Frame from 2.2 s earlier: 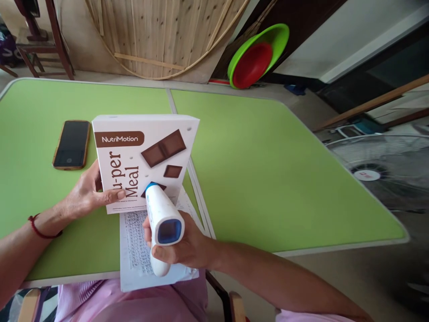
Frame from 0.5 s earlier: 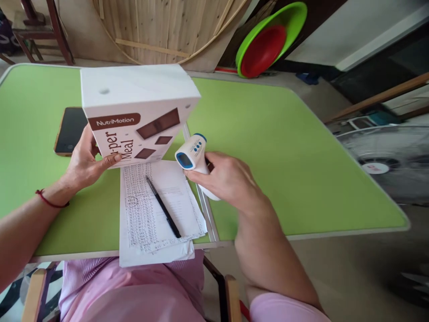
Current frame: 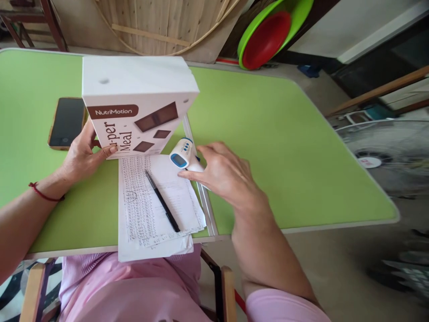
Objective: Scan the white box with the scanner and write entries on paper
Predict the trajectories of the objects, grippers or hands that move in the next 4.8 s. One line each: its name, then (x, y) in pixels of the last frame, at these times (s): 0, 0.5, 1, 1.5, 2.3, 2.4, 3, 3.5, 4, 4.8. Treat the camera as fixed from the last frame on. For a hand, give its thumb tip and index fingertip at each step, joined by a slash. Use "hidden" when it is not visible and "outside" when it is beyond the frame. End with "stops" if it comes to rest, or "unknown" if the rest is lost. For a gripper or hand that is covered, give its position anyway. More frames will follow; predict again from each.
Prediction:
black pen: (162, 201) (179, 192) (202, 184) (194, 187) (194, 187) (194, 187) (196, 187) (198, 184) stops
right hand: (180, 170)/(193, 160) (171, 179)/(157, 172) (166, 173)/(159, 173) (156, 179)/(159, 183) (155, 180)/(159, 184) (156, 180)/(159, 184) (156, 180)/(160, 184) (158, 177)/(163, 181) stops

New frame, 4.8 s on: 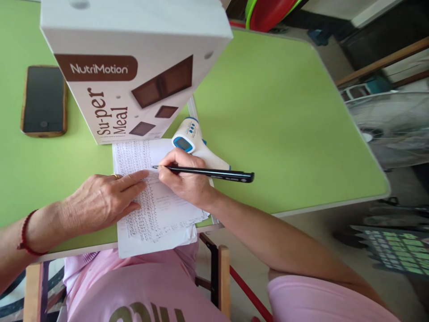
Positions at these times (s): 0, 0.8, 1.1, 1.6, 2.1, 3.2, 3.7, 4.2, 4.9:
white NutriMotion box: (131, 67) (131, 67) (131, 67) (131, 67) (131, 67) (131, 67) (122, 63) (114, 105) (119, 103)
white and blue handheld scanner: (196, 145) (196, 145) (196, 145) (196, 145) (196, 145) (196, 145) (191, 137) (162, 213) (139, 182)
black pen: (203, 172) (203, 171) (203, 171) (202, 171) (203, 172) (169, 191) stops
left hand: (137, 198)/(142, 186) (137, 198)/(142, 186) (138, 199)/(142, 187) (139, 199)/(142, 186) (138, 199)/(142, 186) (94, 129)/(49, 112) (113, 129)/(81, 95) (104, 147)/(94, 121) (105, 146)/(92, 124)
right hand: (160, 167)/(165, 172) (158, 166)/(164, 172) (158, 166)/(164, 171) (158, 167)/(163, 173) (158, 166)/(164, 172) (171, 168)/(155, 168) (187, 153)/(195, 143) (136, 236)/(146, 224) (117, 204)/(129, 208)

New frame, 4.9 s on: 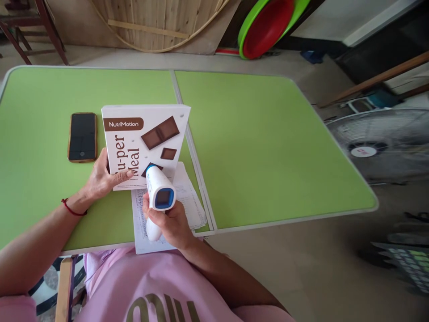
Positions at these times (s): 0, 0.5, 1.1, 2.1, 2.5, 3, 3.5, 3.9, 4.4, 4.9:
white NutriMotion box: (143, 146) (145, 145) (147, 141) (153, 123) (158, 122) stops
white and blue handheld scanner: (158, 197) (158, 199) (182, 200) (194, 167) stops
black pen: (175, 204) (175, 204) (175, 204) (175, 204) (184, 199) (205, 194) (207, 199) stops
left hand: (135, 173)/(122, 155) (135, 175)/(124, 154) (135, 175)/(124, 151) (134, 159)/(128, 143) (129, 164)/(118, 162) (139, 186)/(117, 180) (139, 185)/(118, 179) (141, 185)/(118, 178) stops
right hand: (144, 211)/(150, 214) (143, 212)/(147, 212) (168, 213)/(165, 207) (182, 182)/(189, 174) (183, 191)/(168, 183) (177, 186)/(167, 188) (169, 188)/(171, 191) stops

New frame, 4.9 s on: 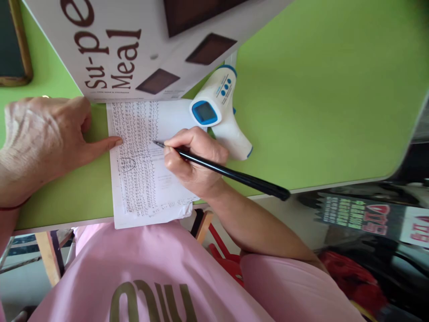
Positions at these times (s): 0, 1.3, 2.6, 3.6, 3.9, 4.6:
black pen: (221, 169) (230, 167) (227, 168) (208, 161) (207, 160) (216, 159)

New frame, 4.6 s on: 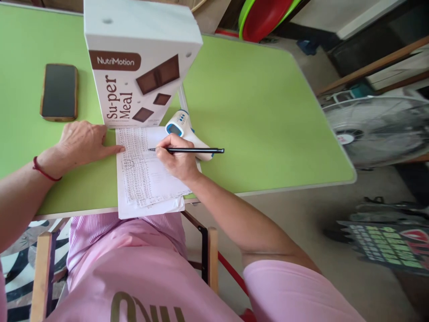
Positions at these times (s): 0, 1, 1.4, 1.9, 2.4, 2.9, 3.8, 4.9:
white NutriMotion box: (139, 64) (139, 64) (139, 64) (132, 73) (134, 85) (134, 86) (139, 86) (131, 66)
white and blue handheld scanner: (186, 131) (186, 131) (186, 131) (179, 130) (196, 147) (153, 145) (152, 149) (181, 131)
black pen: (187, 150) (177, 161) (164, 160) (153, 169) stops
left hand: (122, 149)/(99, 143) (121, 148)/(93, 149) (120, 149)/(92, 147) (122, 120)/(101, 79) (122, 111)/(118, 98) (123, 110)/(121, 103) (127, 115)/(120, 107) (122, 113)/(107, 88)
right hand: (159, 148)/(161, 153) (160, 150)/(155, 135) (157, 150)/(147, 132) (170, 143)/(178, 122) (184, 162)/(174, 154) (140, 153)/(140, 156) (139, 159)/(139, 158) (177, 145)/(184, 128)

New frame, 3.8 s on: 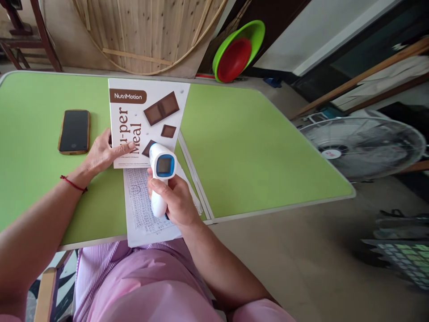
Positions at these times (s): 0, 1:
white NutriMotion box: (146, 122) (139, 107)
white and blue handheld scanner: (162, 174) (183, 155)
left hand: (137, 144)/(129, 138) (131, 142)/(118, 123)
right hand: (150, 182)/(148, 181) (181, 168)/(186, 153)

